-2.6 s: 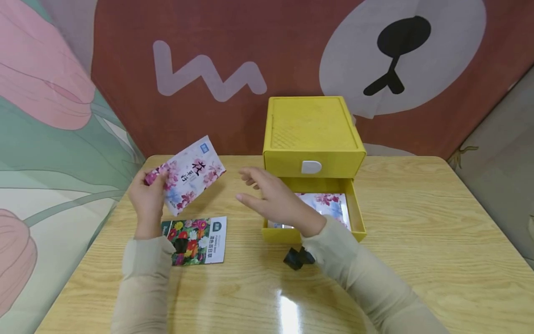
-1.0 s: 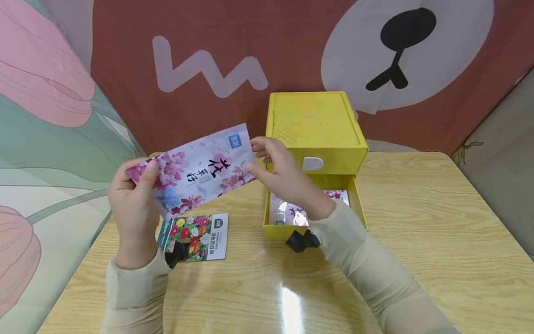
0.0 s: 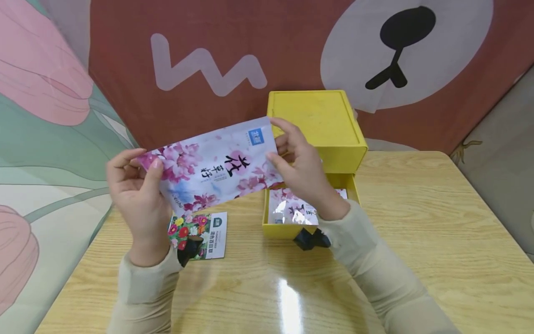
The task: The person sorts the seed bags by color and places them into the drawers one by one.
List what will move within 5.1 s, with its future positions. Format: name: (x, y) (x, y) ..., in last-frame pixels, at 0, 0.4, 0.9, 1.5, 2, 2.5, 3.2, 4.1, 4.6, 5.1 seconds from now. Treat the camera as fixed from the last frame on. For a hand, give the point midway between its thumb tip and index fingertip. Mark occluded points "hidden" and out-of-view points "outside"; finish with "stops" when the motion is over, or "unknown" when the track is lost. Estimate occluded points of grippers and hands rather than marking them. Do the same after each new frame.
pink and white floral seed bag: (216, 166) (214, 167) (216, 168) (217, 168) (217, 171) (214, 172) (222, 176) (227, 187) (230, 188) (235, 185)
left hand: (150, 153) (150, 155) (153, 159) (156, 161) (157, 161) (158, 162) (172, 165) (186, 180) (191, 182) (204, 175)
right hand: (269, 137) (268, 133) (269, 134) (272, 131) (273, 132) (274, 132) (282, 141) (281, 163) (272, 167) (270, 165)

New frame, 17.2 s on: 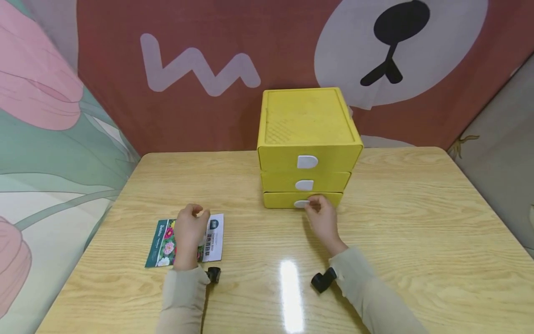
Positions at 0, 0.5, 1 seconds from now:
green seed bag with multicolored flowers: (174, 241) (174, 241) (189, 239)
left hand: (206, 211) (176, 233) (177, 241)

